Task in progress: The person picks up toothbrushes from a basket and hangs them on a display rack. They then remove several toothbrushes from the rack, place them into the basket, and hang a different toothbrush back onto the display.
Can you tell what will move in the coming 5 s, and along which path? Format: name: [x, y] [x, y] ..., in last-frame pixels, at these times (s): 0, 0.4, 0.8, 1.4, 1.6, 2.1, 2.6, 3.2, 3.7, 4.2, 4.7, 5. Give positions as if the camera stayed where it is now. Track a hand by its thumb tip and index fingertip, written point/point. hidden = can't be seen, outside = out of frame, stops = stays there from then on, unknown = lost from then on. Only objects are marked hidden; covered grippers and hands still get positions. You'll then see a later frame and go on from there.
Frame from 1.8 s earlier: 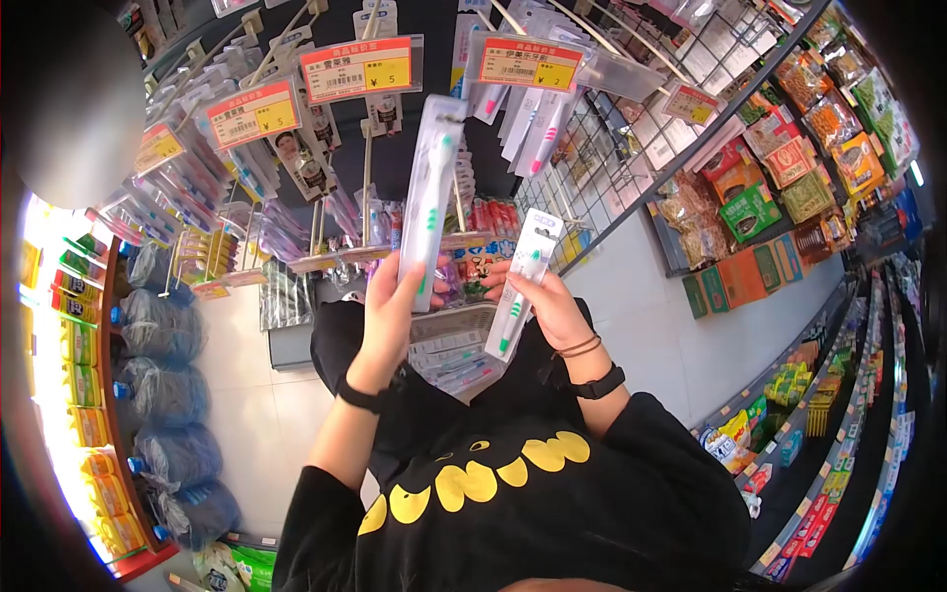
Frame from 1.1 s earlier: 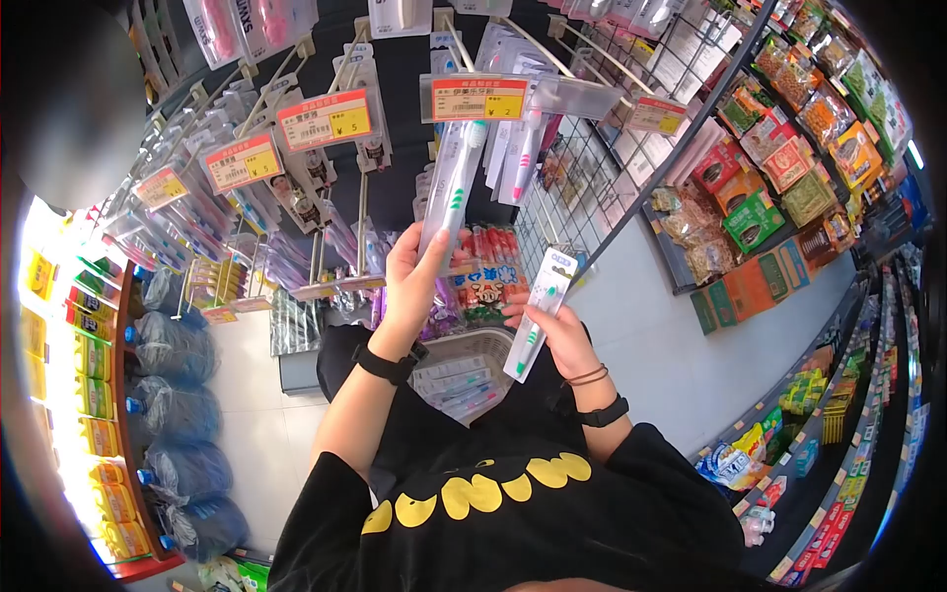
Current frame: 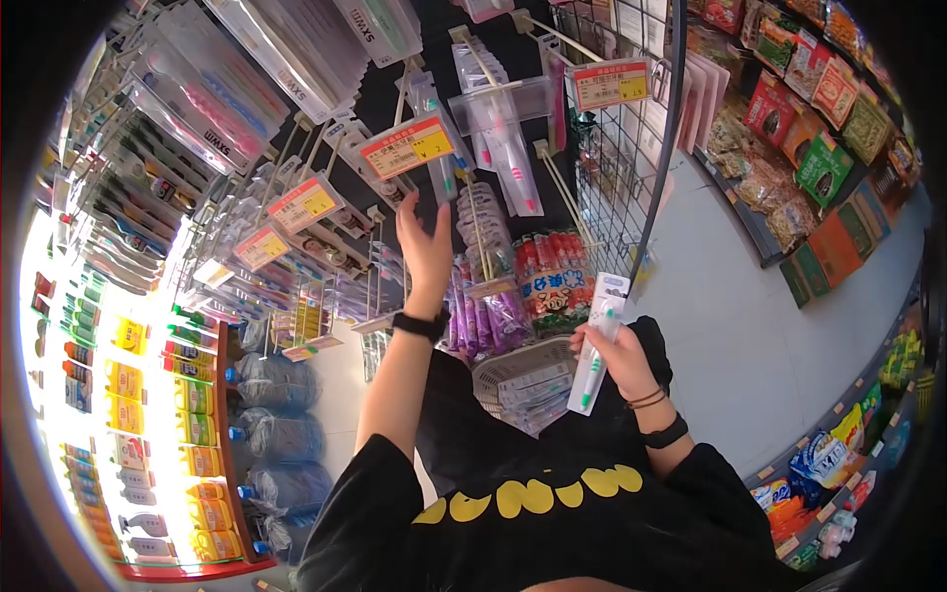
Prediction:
packaged green toothbrush: [598, 343] [533, 322] [530, 354] [437, 210] [432, 207] [449, 181] [443, 135] stops
left hand: [442, 205]/[422, 196] [516, 349]/[509, 315] [521, 368]/[530, 358] [429, 226]/[433, 218] [427, 217]/[432, 210] [433, 153]/[442, 151] [441, 279]/[442, 264] [391, 414]/[400, 403] [377, 440]/[384, 428] stops
right hand: [589, 329]/[578, 329] [518, 324]/[506, 322] [518, 342]/[508, 331] [527, 369]/[518, 362] [533, 369]/[524, 362] [538, 375]/[528, 369] [568, 375]/[557, 370] [498, 367]/[493, 370] [530, 410]/[522, 381] [549, 405]/[542, 380] [551, 401]/[549, 387] [549, 409]/[548, 390]

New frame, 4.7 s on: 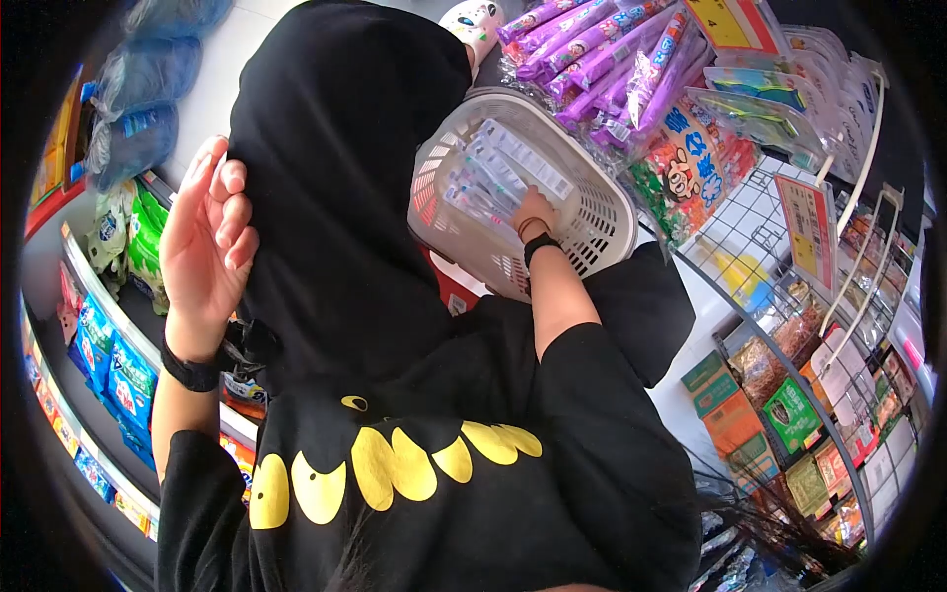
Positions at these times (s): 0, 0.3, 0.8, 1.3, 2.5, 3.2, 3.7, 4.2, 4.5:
packaged green toothbrush: hidden [501, 173] [516, 182] [545, 314] hidden hidden hidden hidden hidden
packaged blue toothbrush: hidden hidden hidden [548, 229] [859, 496] [861, 489] [872, 497] [872, 491] [873, 475]
left hand: [193, 172]/[226, 134] [191, 174]/[224, 131] [199, 195]/[229, 141] [213, 229]/[241, 194] unknown
right hand: [517, 212]/[531, 192] [508, 222]/[528, 196] [529, 223]/[544, 201] [597, 308]/[616, 270] [759, 550]/[796, 514] [759, 547]/[795, 506] [757, 554]/[798, 509] [764, 551]/[803, 506] [767, 537]/[804, 488]

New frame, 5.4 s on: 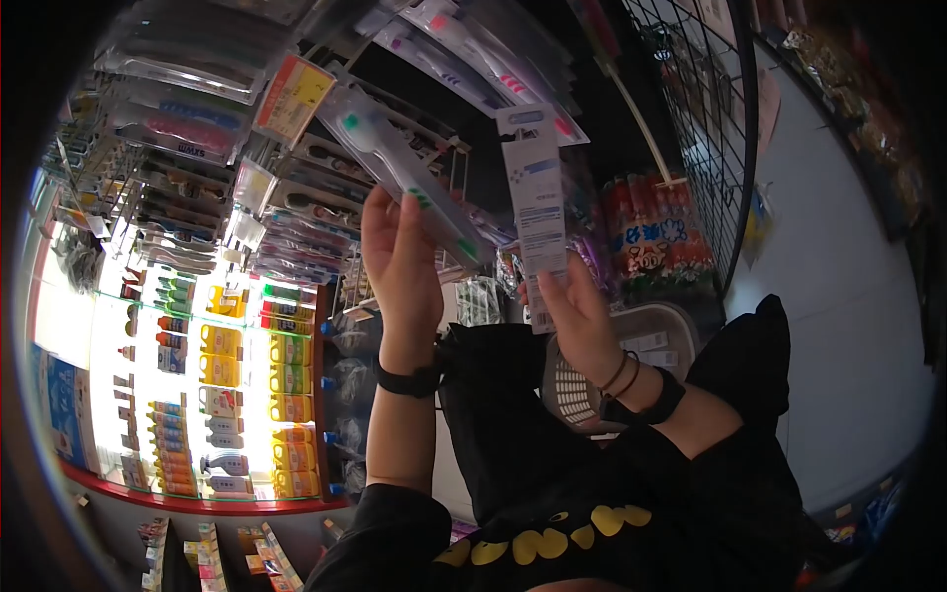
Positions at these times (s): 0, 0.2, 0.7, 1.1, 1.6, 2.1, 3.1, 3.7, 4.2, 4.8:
packaged green toothbrush: [400, 175] [394, 161] [422, 111] [424, 79] [424, 79] [424, 79] [424, 79] hidden hidden hidden
packaged blue toothbrush: [539, 215] [523, 223] [515, 226] [523, 213] [424, 193] [450, 217] [422, 135] [445, 83] stops
left hand: [407, 199]/[408, 175] [388, 185]/[398, 160] [410, 114]/[421, 106] [452, 179]/[484, 166] [402, 187]/[423, 175] [437, 234]/[440, 191] [406, 103]/[386, 97] [479, 287]/[482, 260] [526, 312]/[538, 309] [540, 311]/[550, 312]
right hand: [546, 277]/[534, 255] [536, 285]/[525, 264] [534, 288]/[519, 267] [541, 279]/[529, 252] [515, 310]/[512, 279] [506, 331]/[495, 287] [519, 314]/[505, 302] [522, 312]/[504, 309] [436, 360]/[425, 358] [193, 527]/[186, 509]

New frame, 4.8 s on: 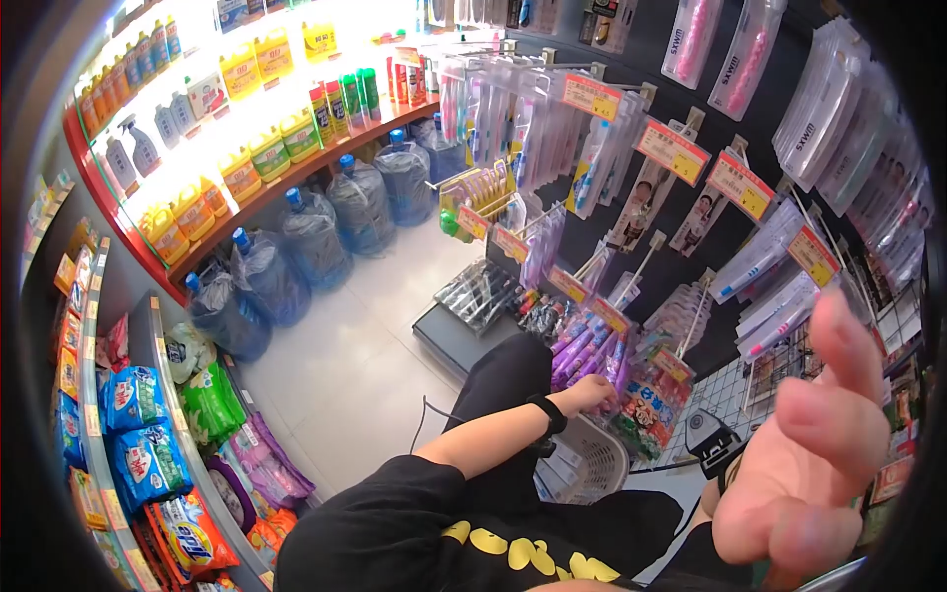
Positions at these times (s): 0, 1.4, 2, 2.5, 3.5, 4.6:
left hand: [613, 391]/[615, 398] [617, 394]/[619, 401] [615, 396]/[617, 403] [616, 396]/[617, 403] [581, 346]/[591, 352] [543, 332]/[556, 338]
right hand: [762, 503]/[764, 448] [468, 586]/[406, 577] outside outside [586, 448]/[584, 447] [552, 460]/[562, 445]

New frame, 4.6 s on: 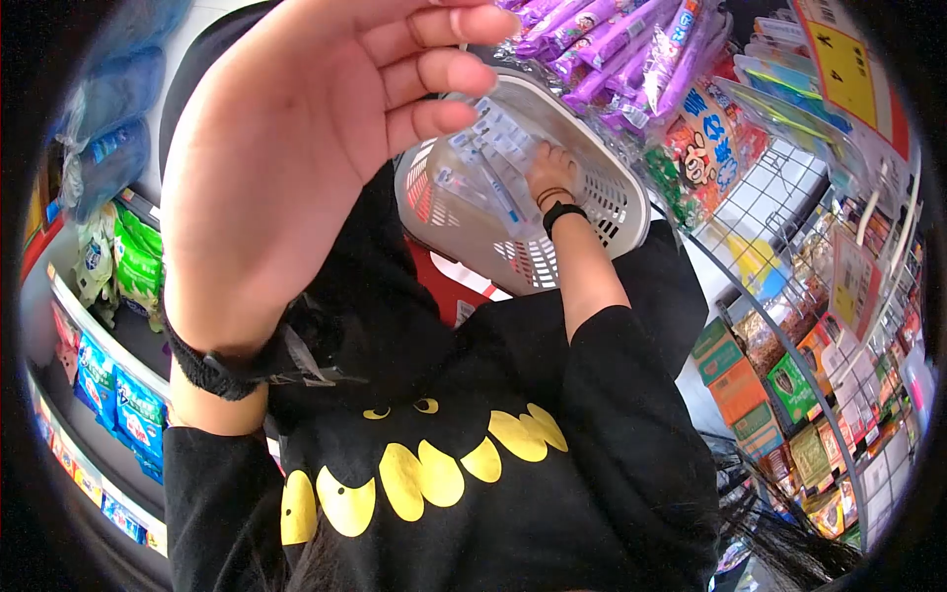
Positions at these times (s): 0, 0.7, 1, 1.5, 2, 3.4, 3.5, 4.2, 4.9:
packaged green toothbrush: hidden hidden hidden [483, 170] [595, 302] [819, 374] [878, 334] hidden hidden
packaged green toothbrush: hidden hidden hidden hidden hidden [768, 585] [772, 579] [772, 558] [758, 512]
packaged purple toothbrush: hidden hidden hidden hidden hidden outside outside [775, 585] [785, 529]
left hand: outside outside/[521, 28] outside/[553, 41] [535, 8]/[597, 75] [607, 100]/[637, 114] outside outside unknown
right hand: [530, 171]/[546, 145] [508, 187]/[517, 164] [494, 197]/[516, 164] [507, 197]/[523, 169] [596, 434]/[626, 363] outside/[788, 591] outside/[788, 584] outside/[785, 566] [710, 570]/[753, 533]

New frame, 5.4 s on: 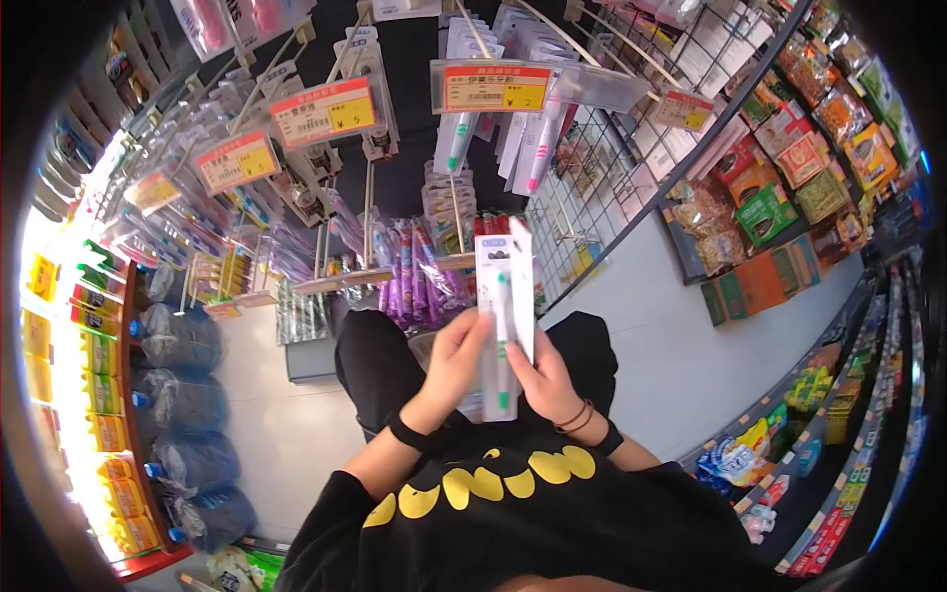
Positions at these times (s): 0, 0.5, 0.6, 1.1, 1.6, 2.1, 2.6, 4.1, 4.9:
packaged green toothbrush: [499, 326] [470, 193] [483, 178] [472, 157] [462, 128] [462, 128] hidden hidden hidden
packaged purple toothbrush: [524, 289] [573, 292] [573, 295] [603, 300] [552, 291] [472, 257] [487, 179] [494, 131] hidden
left hand: [487, 321]/[500, 317] [454, 195]/[474, 199] [464, 178]/[484, 180] [475, 123]/[489, 130] [481, 235]/[479, 218] [464, 254]/[484, 256] [478, 160]/[494, 171] [495, 143]/[497, 105] [373, 393]/[382, 392]
right hand: [510, 348]/[509, 327] [543, 329]/[533, 315] [543, 331]/[534, 317] [576, 334]/[570, 320] [561, 333]/[557, 316] [522, 339]/[523, 312] [545, 340]/[540, 323] [521, 367]/[513, 357] [445, 368]/[443, 361]

